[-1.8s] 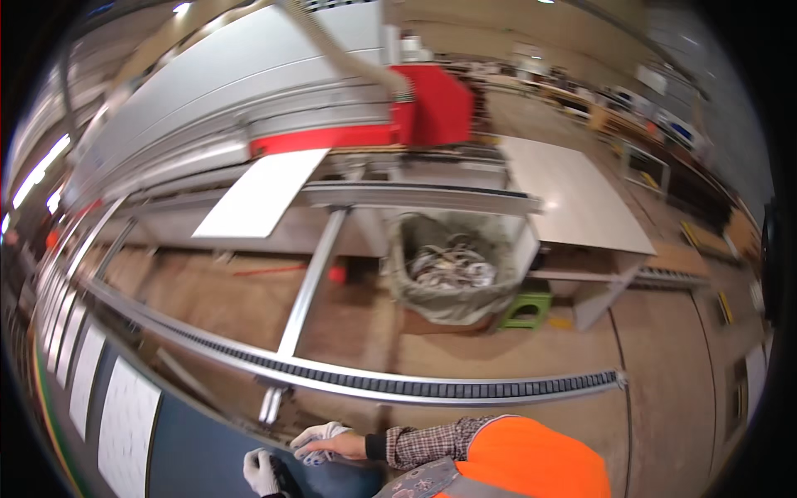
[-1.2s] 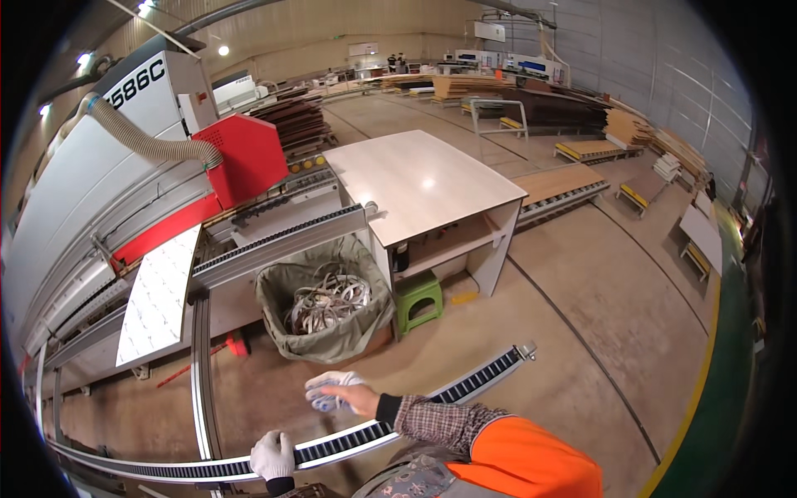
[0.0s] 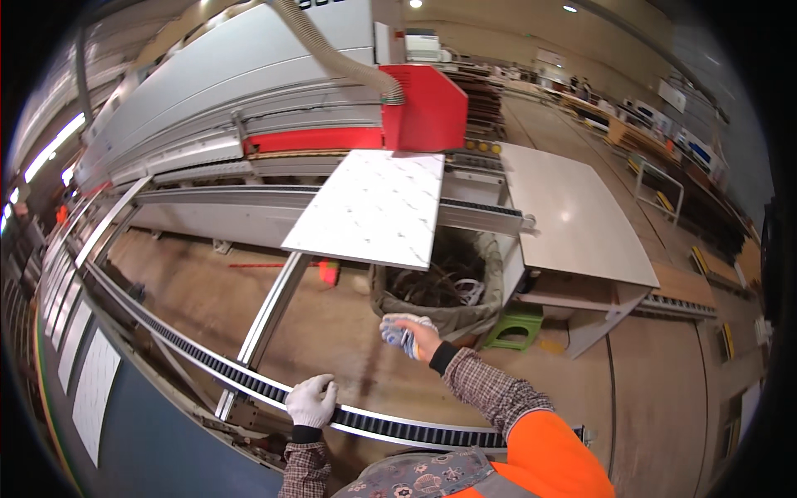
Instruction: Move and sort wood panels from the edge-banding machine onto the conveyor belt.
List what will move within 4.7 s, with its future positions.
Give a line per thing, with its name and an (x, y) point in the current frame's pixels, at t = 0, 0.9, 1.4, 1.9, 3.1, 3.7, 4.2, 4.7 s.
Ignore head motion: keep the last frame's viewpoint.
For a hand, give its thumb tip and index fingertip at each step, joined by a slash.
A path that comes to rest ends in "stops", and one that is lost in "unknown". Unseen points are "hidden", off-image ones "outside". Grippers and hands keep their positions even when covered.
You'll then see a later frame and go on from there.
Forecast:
short white film-covered panel: (371, 205) (458, 213) (508, 218) (568, 283) (332, 395) (278, 444) (177, 369) (177, 369)
left hand: (334, 385)/(329, 380) (334, 387)/(331, 382) (361, 346)/(362, 343) (447, 267)/(458, 272) outside/(293, 485) outside (217, 414)/(231, 419) (325, 412)/(331, 415)
right hand: (397, 321)/(387, 319) (449, 261)/(448, 264) (494, 293)/(494, 290) (554, 368)/(550, 362) (425, 348)/(407, 350) (339, 377)/(336, 385) (324, 372)/(319, 382) (360, 372)/(351, 379)

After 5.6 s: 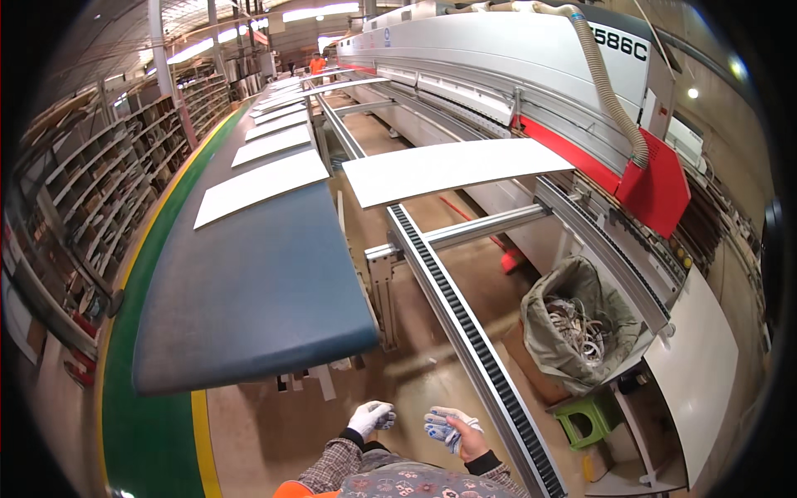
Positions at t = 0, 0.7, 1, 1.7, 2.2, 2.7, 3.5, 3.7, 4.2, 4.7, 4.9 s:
medium-length white film-covered panel: (455, 168) (455, 168) (455, 168) (511, 277) (561, 320) (556, 331) (438, 378) (487, 389) (465, 381) (435, 459) outside
left hand: (389, 403)/(392, 406) (403, 382)/(411, 389) (411, 366)/(419, 373) (434, 343)/(450, 349) (464, 410)/(472, 401) (446, 427)/(456, 417) (229, 364)/(238, 362) (287, 396)/(298, 389) (436, 448)/(440, 437) (363, 491)/(392, 480) outside
right hand: (449, 417)/(437, 410) (468, 437)/(458, 427) (468, 439)/(459, 428) (483, 464)/(476, 450) (514, 477)/(508, 461) (520, 453)/(512, 437) (529, 402)/(532, 393) (632, 402)/(630, 403) (668, 423)/(660, 428) outside outside

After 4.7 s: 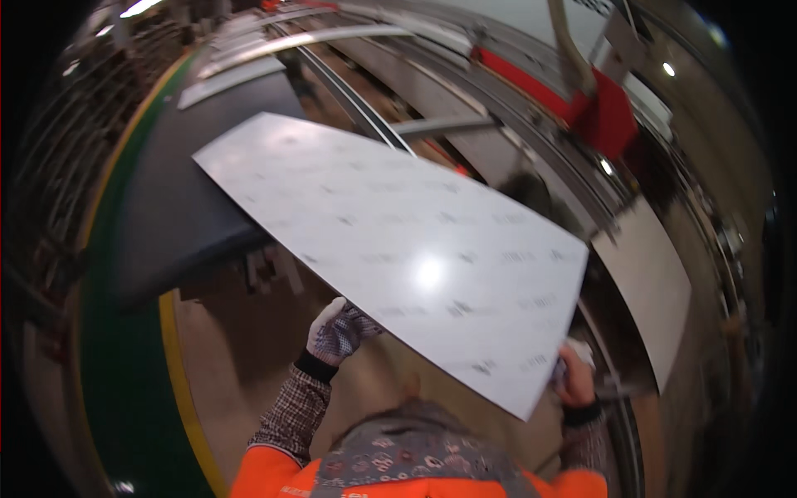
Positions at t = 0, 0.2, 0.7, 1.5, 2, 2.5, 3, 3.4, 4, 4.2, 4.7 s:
medium-length white film-covered panel: (398, 237) (346, 300) (341, 205) (300, 150) (250, 96) (217, 96) (336, 58) stops
left hand: (333, 299)/(359, 290) (333, 409)/(365, 388) (297, 419)/(301, 414) (282, 355)/(290, 358) (237, 241)/(242, 247) (180, 185)/(181, 193) (280, 167)/(280, 171) (372, 209)/(371, 214) (431, 259)/(426, 262) (437, 275)/(429, 278) (425, 313)/(416, 313)
right hand: (559, 345)/(547, 338) (468, 397)/(455, 387) (467, 334)/(454, 333) (372, 314)/(364, 311) (282, 228)/(281, 230) (255, 183)/(255, 191) (319, 202)/(316, 204) (424, 278)/(421, 276) (466, 317)/(460, 319) (476, 335)/(468, 340) (459, 329)/(453, 335)

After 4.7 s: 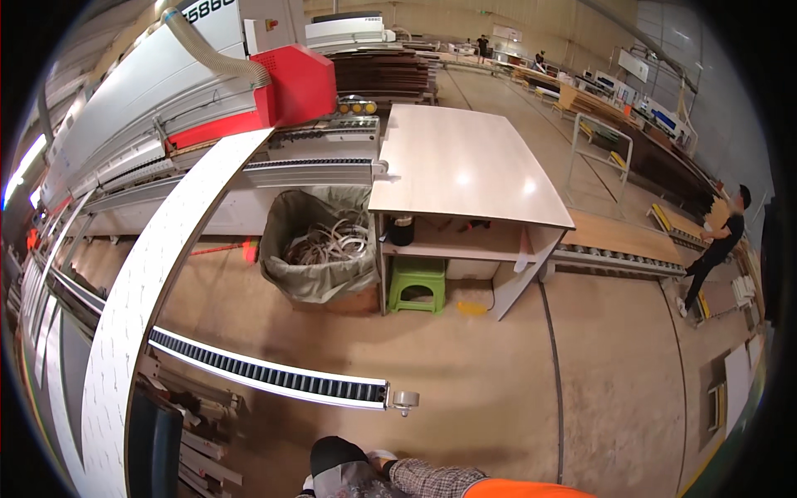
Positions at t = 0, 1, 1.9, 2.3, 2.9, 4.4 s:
long white film-covered panel: (139, 280) (139, 280) (183, 400) (202, 374) (348, 296) (420, 453)
left hand: (326, 471)/(322, 474) (276, 431)/(271, 417) (227, 461)/(234, 449) (172, 481)/(174, 471) (258, 445)/(273, 427) outside/(533, 476)
right hand: (361, 458)/(366, 460) (322, 474)/(326, 473) (296, 303)/(291, 293) (347, 279)/(347, 269) (513, 214)/(521, 221) (575, 412)/(561, 419)

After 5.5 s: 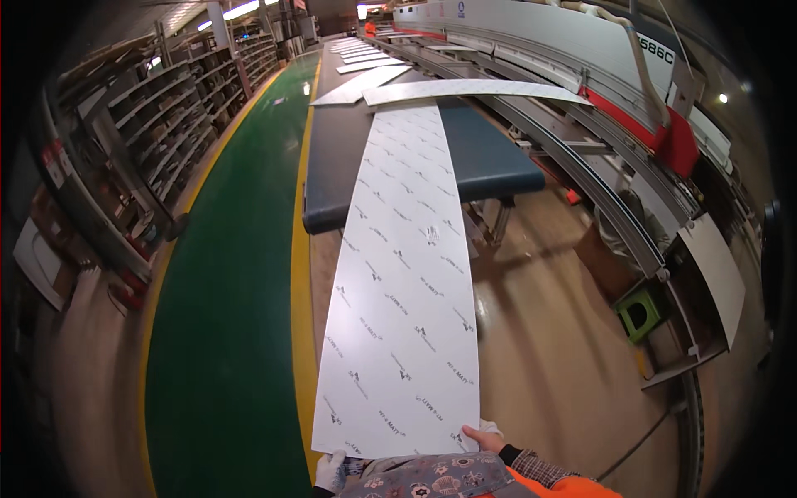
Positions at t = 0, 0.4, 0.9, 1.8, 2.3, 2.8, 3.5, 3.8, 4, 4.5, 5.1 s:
long white film-covered panel: (401, 255) (414, 269) (389, 247) (364, 139) stops
long white film-covered panel: (479, 88) (479, 88) (479, 88) (479, 88) (479, 88) (479, 88) (666, 274) (643, 281) (646, 281) (669, 294) (692, 314)
left hand: (342, 450)/(346, 445) (361, 441)/(367, 435) (316, 398)/(324, 399) (540, 355)/(539, 364) (598, 338)/(597, 347) (632, 304)/(625, 302) (650, 307)/(651, 305) (651, 315)/(647, 312) (647, 321)/(645, 318) (578, 296)/(569, 295) (638, 324)/(640, 325)
right hand: (465, 426)/(460, 420) (444, 419)/(437, 412) (388, 409)/(385, 410) (581, 443)/(577, 440) (626, 437)/(622, 434) (649, 430)/(646, 428) (685, 378)/(682, 376) (695, 352)/(693, 350) (705, 322)/(706, 317) (711, 328)/(715, 327) (730, 350)/(727, 358)

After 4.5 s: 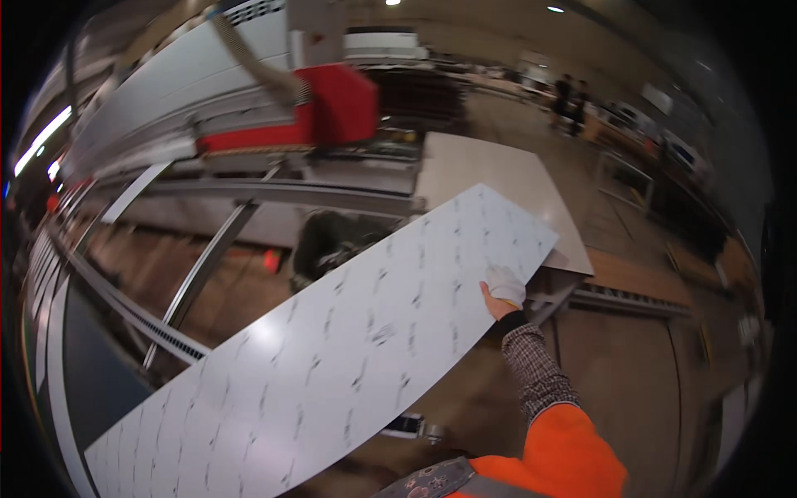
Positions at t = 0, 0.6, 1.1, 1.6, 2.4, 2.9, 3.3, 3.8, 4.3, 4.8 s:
long white film-covered panel: (336, 361) (445, 305) (502, 373) outside outside hidden hidden hidden outside (97, 467)
left hand: outside/(219, 497) (320, 466)/(327, 454) (440, 462)/(439, 447) outside/(428, 489) unknown
right hand: (484, 283)/(491, 271) (545, 237)/(548, 244) (594, 316)/(586, 320) (646, 363)/(636, 373) outside outside outside outside outside (296, 480)/(292, 479)

